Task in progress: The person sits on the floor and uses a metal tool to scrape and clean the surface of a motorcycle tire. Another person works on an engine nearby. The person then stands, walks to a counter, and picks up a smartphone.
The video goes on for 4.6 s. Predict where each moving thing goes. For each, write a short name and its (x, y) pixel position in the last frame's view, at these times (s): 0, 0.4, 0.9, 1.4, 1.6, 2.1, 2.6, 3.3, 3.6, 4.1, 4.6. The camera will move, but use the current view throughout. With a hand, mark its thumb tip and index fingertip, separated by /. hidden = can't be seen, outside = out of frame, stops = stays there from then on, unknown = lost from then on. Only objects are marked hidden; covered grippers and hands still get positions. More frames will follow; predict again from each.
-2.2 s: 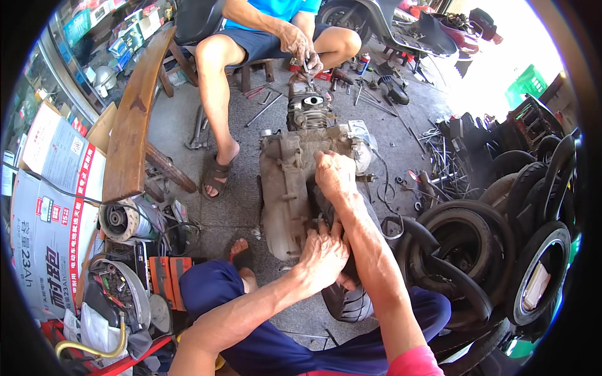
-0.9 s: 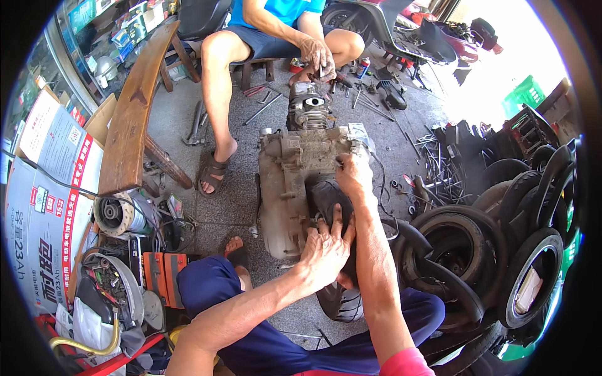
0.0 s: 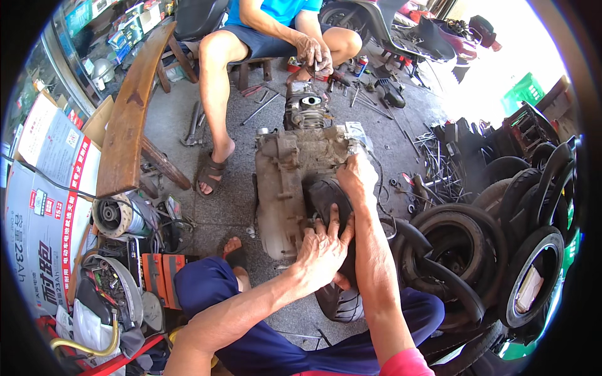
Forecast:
flat metal scraper blade: (339, 166) (320, 166) (329, 162) (333, 152) (322, 150) (302, 147) (336, 155) (316, 161) (330, 156) (337, 152) (338, 152)
right hand: (342, 165)/(344, 166) (322, 166)/(326, 169) (330, 162)/(334, 163) (327, 151)/(325, 145) (320, 149)/(321, 146) (316, 158)/(315, 156) (338, 161)/(343, 160) (327, 161)/(329, 158) (342, 158)/(346, 158) stops

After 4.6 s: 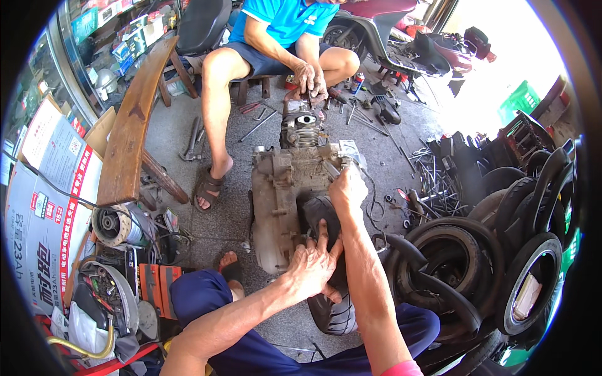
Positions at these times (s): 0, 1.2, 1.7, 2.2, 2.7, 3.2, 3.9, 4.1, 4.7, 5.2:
flat metal scraper blade: (332, 170) (304, 176) (323, 173) (334, 174) (325, 181) (323, 181) (314, 182) (335, 175) (335, 178) (335, 180)
right hand: (336, 179)/(342, 174) (314, 182)/(320, 178) (326, 177)/(335, 175) (331, 178)/(341, 172) (325, 185)/(334, 182) (328, 183)/(335, 181) (320, 186)/(326, 183) (330, 179)/(336, 178) (339, 176)/(348, 178) (336, 178)/(345, 179)

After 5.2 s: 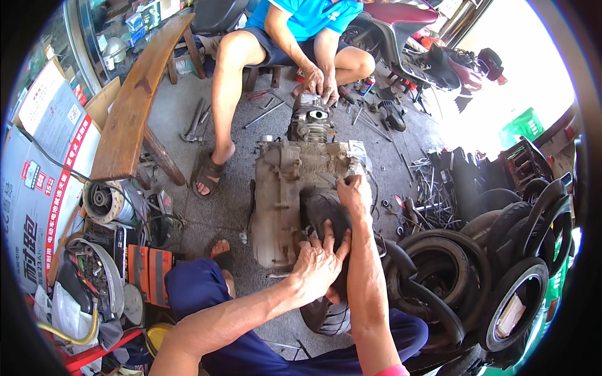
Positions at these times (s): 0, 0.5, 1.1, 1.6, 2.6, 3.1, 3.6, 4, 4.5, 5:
flat metal scraper blade: (340, 180) (325, 178) (327, 176) (313, 177) (333, 175) (326, 177) (340, 174) (341, 176) (339, 181) (319, 183)
right hand: (342, 178)/(350, 179) (337, 180)/(345, 181) (324, 176)/(330, 178) (328, 176)/(334, 177) (334, 174)/(342, 175) (333, 176)/(341, 177) (340, 174)/(348, 175) (343, 174)/(352, 173) (347, 176)/(355, 176) (331, 180)/(341, 183)

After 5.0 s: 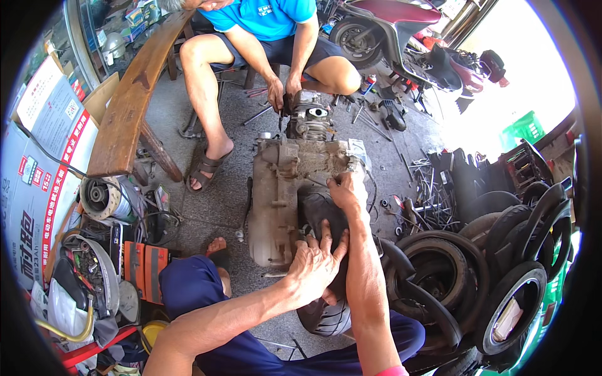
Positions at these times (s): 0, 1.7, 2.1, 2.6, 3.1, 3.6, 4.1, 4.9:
flat metal scraper blade: (318, 181) (331, 173) (320, 174) (319, 183) (323, 183) (334, 182) stops
left hand: (326, 299)/(344, 232) (325, 301)/(343, 231) (322, 280)/(338, 232) (324, 265)/(343, 232) (326, 262)/(343, 232) (325, 262)/(343, 232) (326, 300)/(345, 232) (326, 299)/(345, 232)
right hand: (330, 178)/(340, 182) (335, 174)/(344, 175) (323, 175)/(333, 174) (325, 181)/(333, 182) (332, 178)/(340, 185) (345, 178)/(353, 180) (344, 175)/(354, 180) (348, 175)/(356, 178)

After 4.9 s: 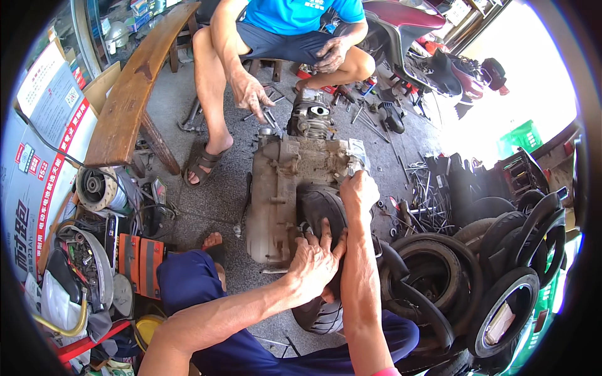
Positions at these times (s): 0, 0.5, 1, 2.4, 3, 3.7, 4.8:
flat metal scraper blade: (337, 183) (311, 180) (320, 174) (397, 228) (354, 229) (363, 213) (321, 221)
left hand: (322, 297)/(343, 230) (324, 295)/(337, 231) (317, 296)/(327, 234) (324, 301)/(336, 227) (322, 302)/(338, 229) (321, 302)/(339, 228) (320, 300)/(328, 234)
right hand: (347, 174)/(354, 178) (320, 179)/(327, 182) (324, 173)/(327, 177) (394, 233)/(400, 238) (362, 246)/(370, 251) (372, 233)/(375, 239) (337, 241)/(335, 254)

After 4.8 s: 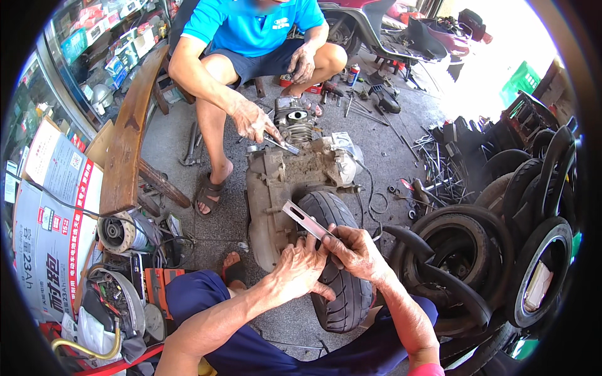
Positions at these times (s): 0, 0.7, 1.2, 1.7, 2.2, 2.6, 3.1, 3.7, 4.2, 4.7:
flat metal scraper blade: (307, 221) (306, 220) (357, 185) (345, 187) (330, 180) (337, 172) (336, 169) (334, 175) (341, 172) (342, 174)
left hand: (329, 298)/(324, 232) (329, 298)/(325, 231) (332, 300)/(331, 223) (334, 302)/(329, 226) (331, 302)/(328, 225) (334, 301)/(330, 226) stops
right hand: (325, 238)/(329, 251) (325, 239)/(328, 250) (364, 193)/(366, 205) (357, 196)/(358, 204) (341, 187)/(342, 197) (348, 181)/(352, 183) (348, 184)/(348, 177) (349, 184)/(349, 183) stops

